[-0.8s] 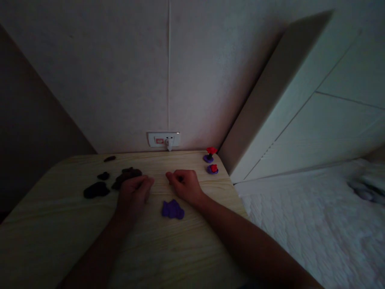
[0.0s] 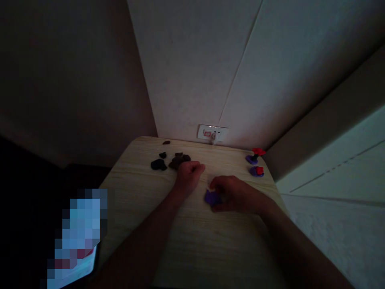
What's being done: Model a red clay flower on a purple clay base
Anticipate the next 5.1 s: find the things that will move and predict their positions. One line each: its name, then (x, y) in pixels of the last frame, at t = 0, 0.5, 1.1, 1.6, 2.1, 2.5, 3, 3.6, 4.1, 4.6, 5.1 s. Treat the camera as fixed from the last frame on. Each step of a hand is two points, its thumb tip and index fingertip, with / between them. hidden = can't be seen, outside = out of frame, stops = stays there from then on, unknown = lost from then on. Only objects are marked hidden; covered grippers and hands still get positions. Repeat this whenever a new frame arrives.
flat purple clay piece: (213, 197) (209, 170) (204, 172) (205, 172) (206, 172) stops
large brown clay lump: (179, 162) (179, 162) (181, 160) (188, 160) (204, 170) (206, 173) (197, 168) (201, 163) (203, 164) (200, 160) (208, 169)
small round brown clay piece: hidden hidden hidden hidden hidden hidden (211, 168) (214, 168) (216, 169) (219, 166) (220, 165)
left hand: (204, 165)/(195, 176) (206, 167)/(202, 177) (186, 164)/(180, 152) (192, 163)/(194, 157) (205, 168)/(207, 172) (201, 159)/(207, 173) (199, 156)/(203, 161) (205, 159)/(203, 162) (209, 165)/(206, 158) (204, 160)/(198, 155) (210, 169)/(205, 169)
right hand: (216, 210)/(212, 191) (208, 176)/(210, 164) (209, 170)/(209, 165) (211, 168)/(210, 165) (208, 176)/(202, 164) (206, 178)/(205, 170) (209, 175)/(213, 166) (211, 173)/(214, 163) (213, 172)/(217, 165) (219, 165)/(221, 164) (212, 173)/(212, 167)

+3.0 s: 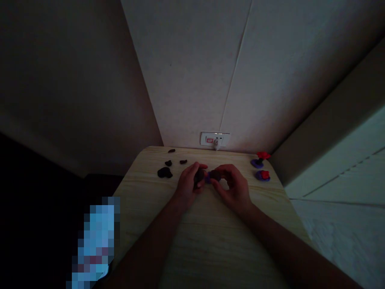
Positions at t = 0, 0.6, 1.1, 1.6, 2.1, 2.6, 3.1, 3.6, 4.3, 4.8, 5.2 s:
large brown clay lump: (201, 174) (204, 170) (207, 170) (203, 166) (211, 175) (211, 177) (215, 183) (216, 184) (213, 175) stops
small round brown clay piece: (214, 174) (216, 175) (219, 175) (223, 172) stops
left hand: (202, 163)/(206, 167) (208, 166)/(207, 168) (211, 171)/(209, 165) (207, 167)/(201, 162) (213, 176)/(209, 175) (217, 179)/(210, 182) (217, 180)/(218, 184) (213, 177)/(217, 186) (215, 175)/(210, 181) (215, 173)/(213, 182) (213, 176)/(209, 180)
right hand: (213, 181)/(216, 172) (214, 180)/(217, 169) (217, 178)/(220, 171) (223, 170)/(226, 170) (216, 179)/(216, 173) (216, 181)/(216, 177) (217, 179)/(214, 184) (218, 176)/(215, 181) (214, 179)/(215, 180) (219, 174)/(219, 183) (219, 175)/(218, 175)

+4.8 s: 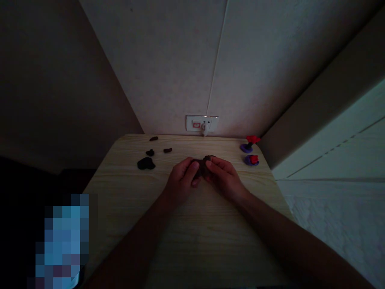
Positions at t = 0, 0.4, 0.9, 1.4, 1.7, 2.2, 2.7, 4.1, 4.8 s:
right hand: (206, 162)/(205, 172) (205, 163)/(205, 163) (206, 163)/(204, 163) (208, 161)/(207, 160) (201, 168)/(205, 164) (203, 167)/(203, 167) (201, 170)/(204, 169) (204, 164)/(207, 158) (204, 165)/(205, 161)

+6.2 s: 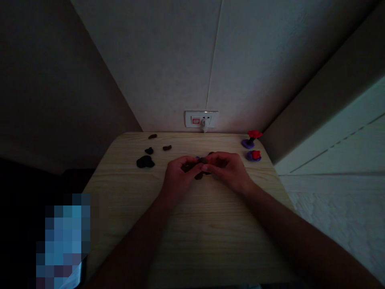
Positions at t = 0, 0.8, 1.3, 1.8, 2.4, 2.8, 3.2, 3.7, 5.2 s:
large brown clay lump: (198, 167) (200, 170) (198, 170) (199, 174) (200, 172) (198, 163) (199, 163) (198, 160) (193, 160)
left hand: (207, 164)/(202, 164) (207, 164)/(204, 167) (207, 165)/(202, 165) (204, 163)/(203, 166) (206, 163)/(203, 166) (199, 157)/(197, 158) (204, 162)/(202, 164) (202, 158)/(198, 162) (204, 166)/(196, 158)
right hand: (202, 170)/(203, 163) (203, 165)/(206, 168) (205, 161)/(204, 169) (204, 161)/(206, 172) (206, 157)/(207, 170) (198, 171)/(204, 166) (203, 164)/(204, 168) (199, 169)/(203, 164) (204, 160)/(204, 165)

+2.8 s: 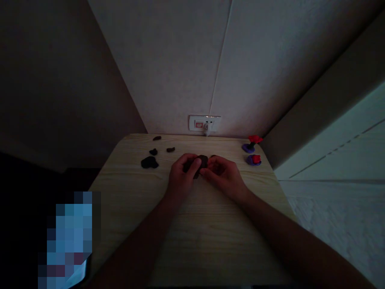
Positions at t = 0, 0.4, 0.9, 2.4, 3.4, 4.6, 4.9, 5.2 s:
large brown clay lump: (200, 165) (202, 164) (201, 161) (196, 162) (201, 160) (203, 161) (207, 168) (209, 166)
left hand: (201, 159)/(199, 160) (207, 164)/(204, 166) (204, 160)/(200, 163) (206, 168)/(199, 160) (204, 160)/(200, 163) (206, 163)/(203, 164) (211, 169)/(207, 173) (211, 168)/(208, 166)
right hand: (201, 172)/(206, 167) (205, 166)/(206, 170) (202, 171)/(206, 166) (207, 162)/(206, 167) (207, 162)/(209, 173) (210, 161)/(211, 170) (205, 166)/(209, 168) (209, 160)/(210, 168)

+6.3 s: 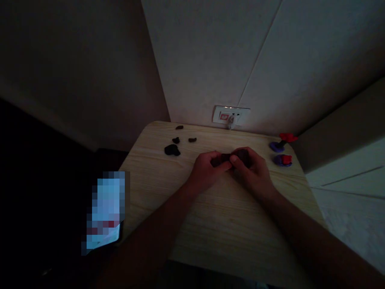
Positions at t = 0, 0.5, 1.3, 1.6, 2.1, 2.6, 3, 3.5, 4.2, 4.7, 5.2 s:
large brown clay lump: (232, 159) (231, 156) (228, 166) (230, 168) (235, 167) (236, 165) (237, 166) (235, 164) (239, 164) (237, 165) (238, 167)
left hand: (234, 162)/(228, 166) (230, 160)/(229, 165) (226, 157)/(226, 162) (227, 157)/(227, 163) (233, 159)/(229, 165) (235, 164)/(230, 172) (231, 157)/(228, 169) (232, 158)/(229, 170) (230, 158)/(225, 173) (228, 153)/(224, 171) (232, 156)/(229, 173)
right hand: (230, 157)/(233, 158) (229, 158)/(230, 164) (227, 162)/(228, 164) (229, 160)/(231, 167) (234, 154)/(236, 163) (236, 154)/(237, 162) (235, 156)/(237, 164) (235, 154)/(236, 164) (229, 169)/(230, 169) (231, 170)/(228, 170) (231, 173)/(230, 176)

